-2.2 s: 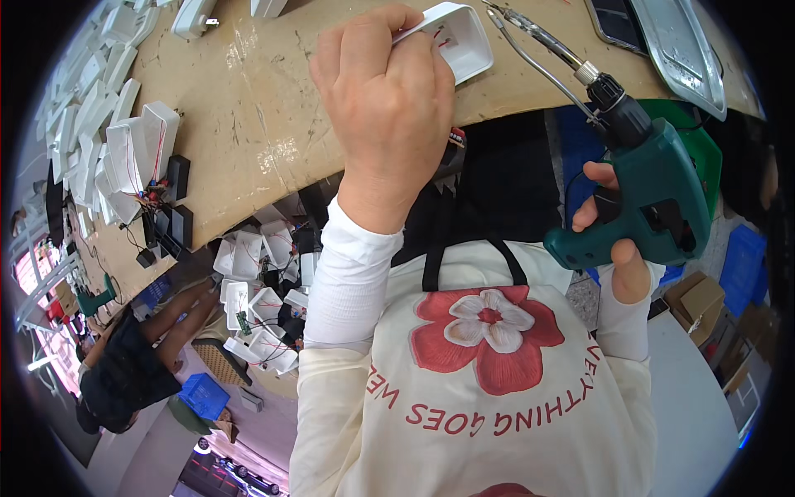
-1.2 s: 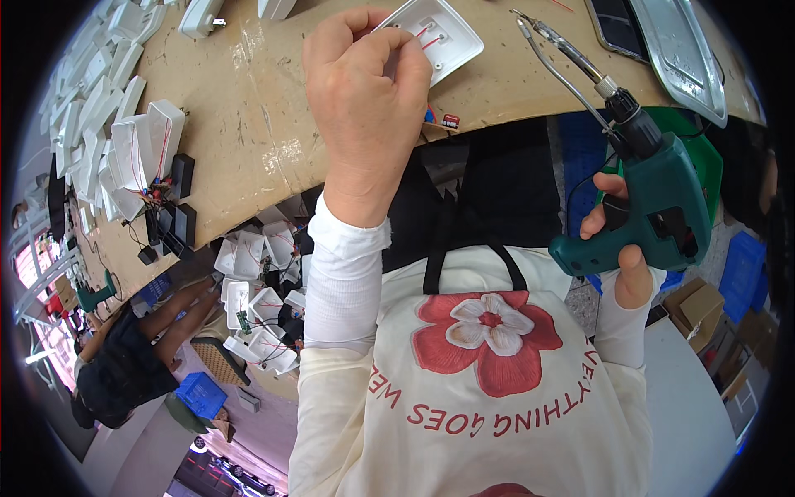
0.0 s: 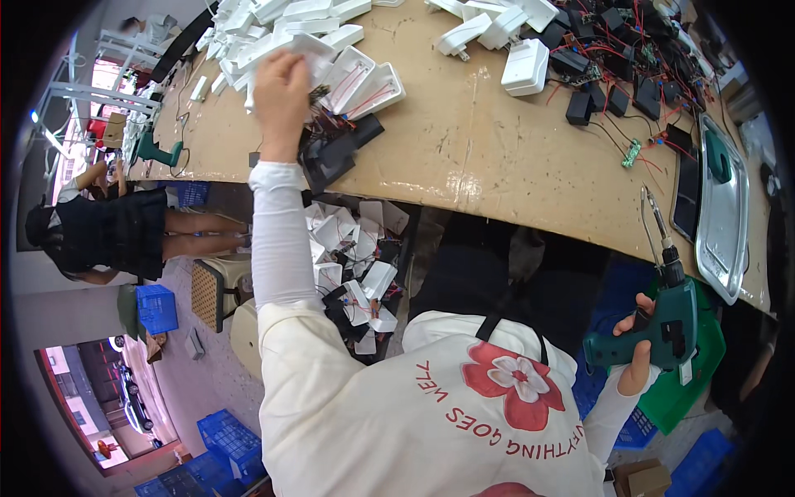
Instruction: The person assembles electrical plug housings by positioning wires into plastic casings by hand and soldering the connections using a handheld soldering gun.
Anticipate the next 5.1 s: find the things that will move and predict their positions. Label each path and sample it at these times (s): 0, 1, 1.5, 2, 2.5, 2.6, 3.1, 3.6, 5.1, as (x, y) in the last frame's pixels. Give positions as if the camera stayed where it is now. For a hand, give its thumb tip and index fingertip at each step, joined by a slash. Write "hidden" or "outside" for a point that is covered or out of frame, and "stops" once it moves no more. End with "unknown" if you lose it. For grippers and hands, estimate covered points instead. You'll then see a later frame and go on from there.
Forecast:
green soldering gun: (672, 317) (684, 316) (684, 316) (689, 314) (693, 311) (692, 309) (680, 267) (637, 191) (635, 330)
white plastic plug casing: hidden (503, 21) (548, 164) (551, 162) (551, 162) (551, 162) (551, 162) (551, 162) (566, 169)
circuit board with red wires and black battery: hidden hidden hidden hidden hidden outside (529, 180) (552, 196) (546, 224)
left hand: (302, 62)/(301, 58) (495, 56)/(491, 49) (504, 186)/(536, 178) (609, 98)/(628, 92) outside outside (513, 186)/(525, 173) (540, 197)/(544, 193) (557, 177)/(557, 172)
right hand: (647, 343)/(657, 296) (660, 341)/(668, 292) (658, 343)/(666, 295) (663, 338)/(669, 292) (669, 335)/(676, 290) (668, 334)/(673, 287) (670, 303)/(649, 243) (641, 206)/(610, 174) (603, 354)/(613, 312)

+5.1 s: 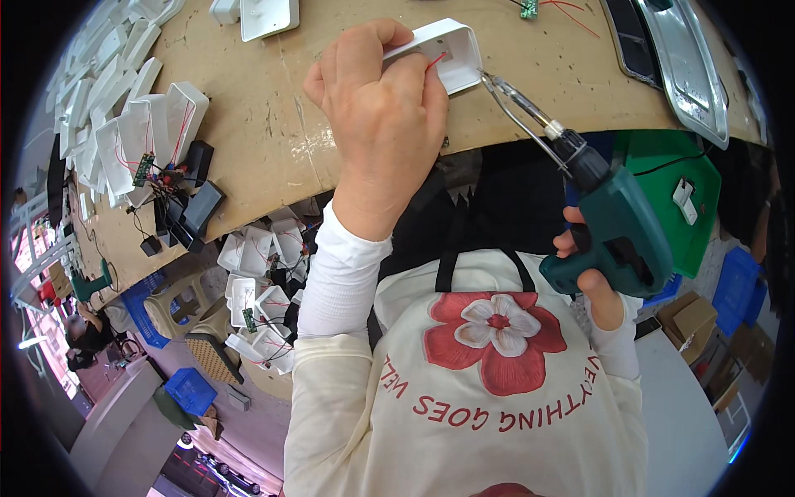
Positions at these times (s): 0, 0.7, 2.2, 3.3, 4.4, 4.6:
green soldering gun: (621, 224) (603, 190) (603, 184) (602, 188) (634, 211) (638, 207)
right hand: (589, 279)/(584, 201) (559, 246)/(571, 175) (557, 240)/(569, 193) (553, 249)/(574, 174) (584, 278)/(596, 184) (589, 271)/(600, 180)

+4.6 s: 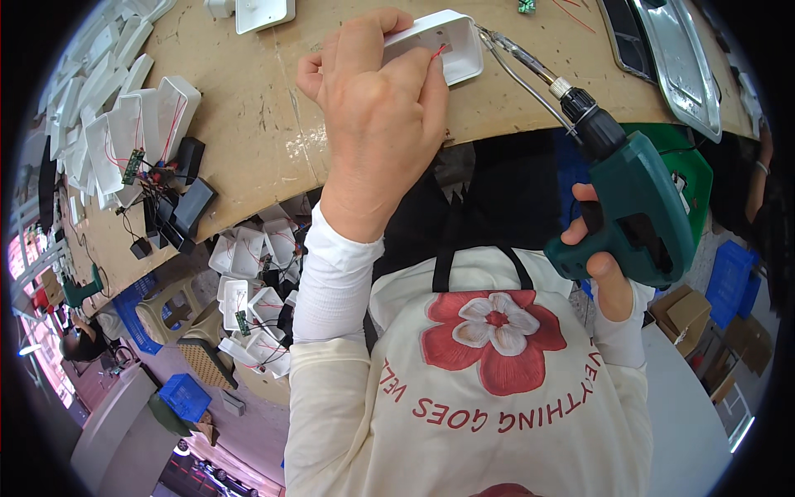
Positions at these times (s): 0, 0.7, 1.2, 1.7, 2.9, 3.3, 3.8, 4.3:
green soldering gun: (637, 199) (643, 197) (647, 196) (619, 222) (598, 184) stops
white plastic plug casing: (432, 48) (418, 55) (418, 55) (435, 52) stops
left hand: (438, 66)/(435, 57) (438, 125)/(450, 91) (424, 90)/(428, 80) (425, 59)/(427, 49) (458, 40)/(451, 40) (456, 40)/(449, 42) (432, 47)/(434, 45) (455, 41)/(449, 41)

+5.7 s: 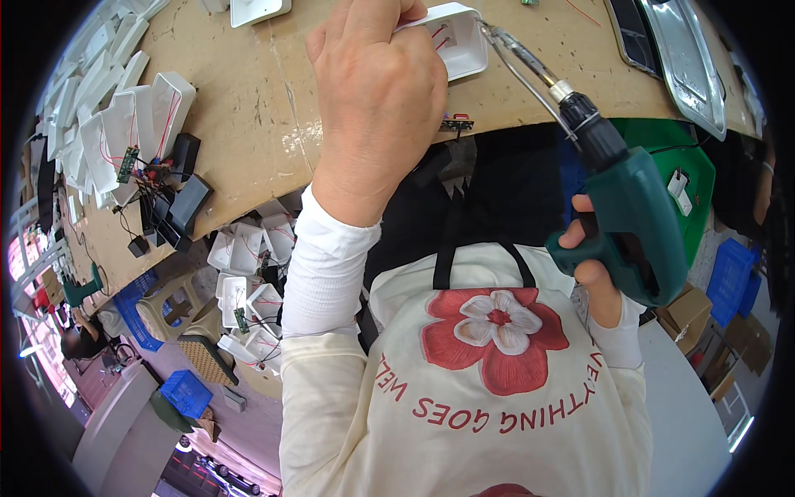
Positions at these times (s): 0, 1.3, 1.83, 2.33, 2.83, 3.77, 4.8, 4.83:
green soldering gun: (631, 217) (661, 214) (671, 192) (665, 191) (669, 192) (678, 165) outside outside
white plastic plug casing: (439, 43) (101, 154) (92, 174) stops
white plastic plug casing: (260, 9) (260, 9) outside (428, 56) stops
circuit board with red wires and black battery: (456, 123) (122, 183) (99, 194) stops
left hand: (454, 28)/(447, 34) (92, 159)/(96, 153) (236, 7)/(228, 5) (387, 51)/(407, 22) outside outside (429, 1)/outside outside
right hand: (572, 276)/(586, 194) (621, 261)/(627, 173) (634, 234)/(638, 158) (629, 231)/(634, 161) (632, 236)/(638, 162) (656, 210)/(631, 131) outside outside

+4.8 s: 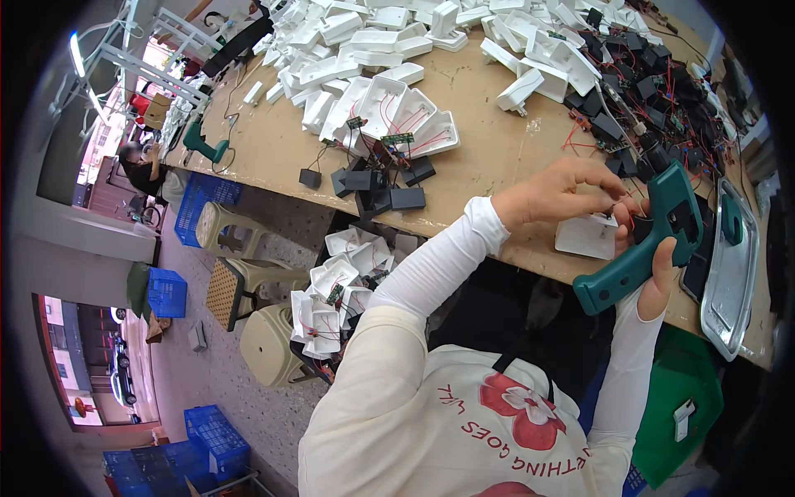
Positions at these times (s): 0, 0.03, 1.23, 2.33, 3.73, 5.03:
green soldering gun: (667, 217) (667, 217) (662, 228) (653, 269) (675, 333) (626, 375)
circuit board with red wires and black battery: (620, 206) (619, 207) (615, 228) (593, 264) (590, 254) (592, 235)
left hand: (609, 209)/(620, 195) (611, 210)/(622, 198) (592, 235)/(599, 229) (578, 270)/(585, 267) (584, 259)/(587, 256) (588, 240)/(584, 236)
right hand: (675, 242)/(645, 198) (676, 240)/(645, 197) (667, 261)/(632, 209) (656, 310)/(628, 255) (660, 366)/(651, 312) (596, 390)/(607, 356)

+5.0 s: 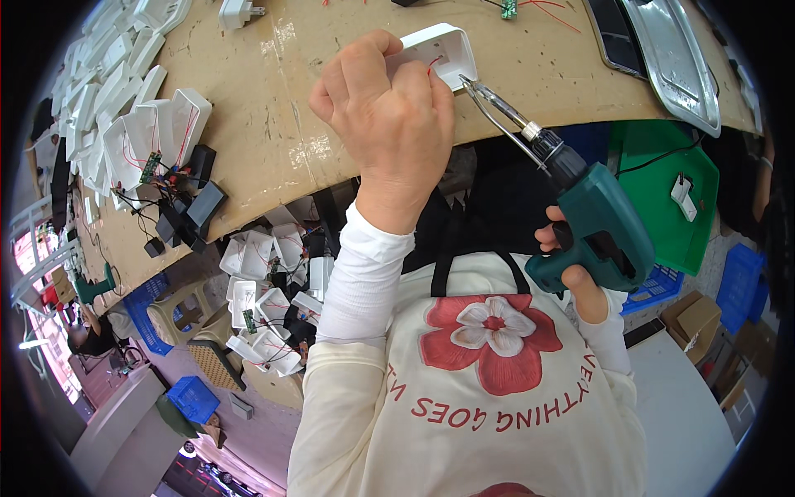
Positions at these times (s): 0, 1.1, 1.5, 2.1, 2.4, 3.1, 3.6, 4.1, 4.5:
green soldering gun: (602, 224) (583, 191) (582, 189) (579, 188) (582, 187) (584, 187) (596, 197) (620, 211) (638, 183)
circuit board with red wires and black battery: (432, 67) (436, 65) (436, 64) (436, 64) (436, 64) (434, 64) (434, 64) (434, 64) (445, 89)
right hand: (569, 273)/(562, 202) (531, 241)/(548, 203) (529, 245)/(551, 190) (528, 246)/(551, 196) (528, 247)/(554, 191) (531, 250)/(557, 190) (546, 260)/(571, 186) (569, 276)/(589, 182) (603, 247)/(592, 152)

